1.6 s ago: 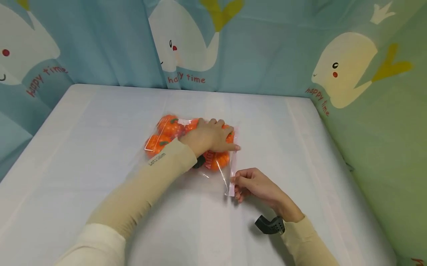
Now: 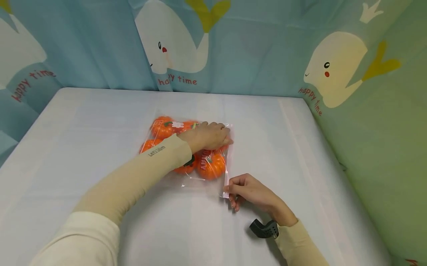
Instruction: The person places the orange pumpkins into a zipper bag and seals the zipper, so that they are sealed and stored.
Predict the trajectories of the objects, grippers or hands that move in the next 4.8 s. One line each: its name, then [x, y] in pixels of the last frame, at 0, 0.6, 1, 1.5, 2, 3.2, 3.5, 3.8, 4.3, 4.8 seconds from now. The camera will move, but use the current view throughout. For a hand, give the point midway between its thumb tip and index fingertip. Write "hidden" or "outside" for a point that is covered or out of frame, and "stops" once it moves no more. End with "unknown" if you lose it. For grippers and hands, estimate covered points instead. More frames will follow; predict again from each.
left hand: [230, 137] [227, 153] unknown
right hand: [226, 196] [226, 195] [225, 196] [226, 195] [226, 192] [224, 186] [221, 185] [222, 182] [223, 175] [225, 168]

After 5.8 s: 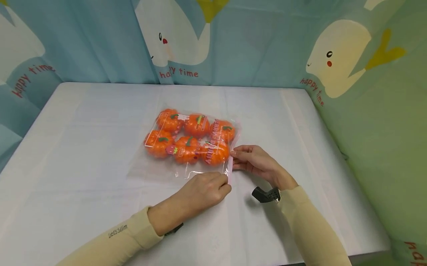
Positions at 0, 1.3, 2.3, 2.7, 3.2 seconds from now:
clear zipper bag of orange pumpkins: [189, 139] [189, 140] [201, 129] [216, 115] [219, 118]
left hand: [222, 186] [222, 188] [245, 174] [231, 131] [205, 84]
right hand: [230, 155] [232, 143] [239, 114] [244, 91] [240, 89]

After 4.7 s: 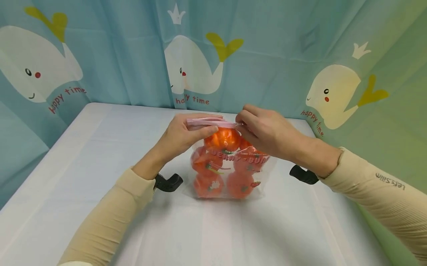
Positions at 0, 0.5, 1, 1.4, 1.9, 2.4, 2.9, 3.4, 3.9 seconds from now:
left hand: [218, 124] [215, 126] [210, 126] [222, 127] [236, 131] [206, 121] [196, 122] [206, 137] [202, 123]
right hand: [238, 129] [238, 128] [237, 131] [241, 133] [243, 134] [254, 134] [251, 133] stops

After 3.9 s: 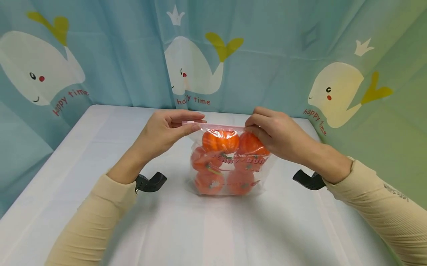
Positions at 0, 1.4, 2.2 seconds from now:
clear zipper bag of orange pumpkins: [231, 160] [227, 154] [223, 148]
left hand: [201, 124] [208, 145] [200, 134]
right hand: [249, 131] [276, 111] [252, 151]

